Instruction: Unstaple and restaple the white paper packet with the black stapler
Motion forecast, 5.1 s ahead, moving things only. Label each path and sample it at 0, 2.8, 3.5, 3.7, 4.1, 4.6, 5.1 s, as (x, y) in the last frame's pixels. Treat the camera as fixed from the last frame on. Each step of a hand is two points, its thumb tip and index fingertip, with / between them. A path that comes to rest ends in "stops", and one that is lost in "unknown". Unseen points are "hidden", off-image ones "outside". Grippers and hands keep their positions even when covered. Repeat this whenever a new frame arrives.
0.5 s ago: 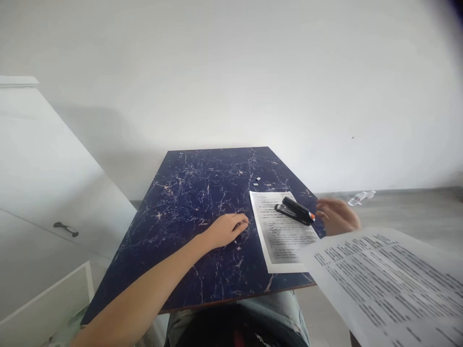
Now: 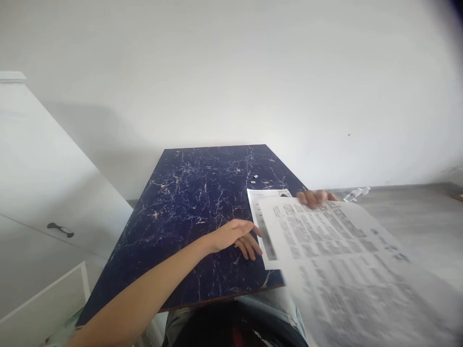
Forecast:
black stapler: hidden (293, 214) (287, 202) (288, 202) (289, 202) (295, 206) (295, 206)
white printed paper packet: hidden (230, 225) (241, 230) (244, 230) stops
left hand: (254, 223)/(262, 237) (287, 230)/(294, 234) (246, 248)/(251, 222) (250, 247)/(252, 220) (251, 243)/(253, 219) (250, 239)/(252, 219) (249, 239)/(253, 220)

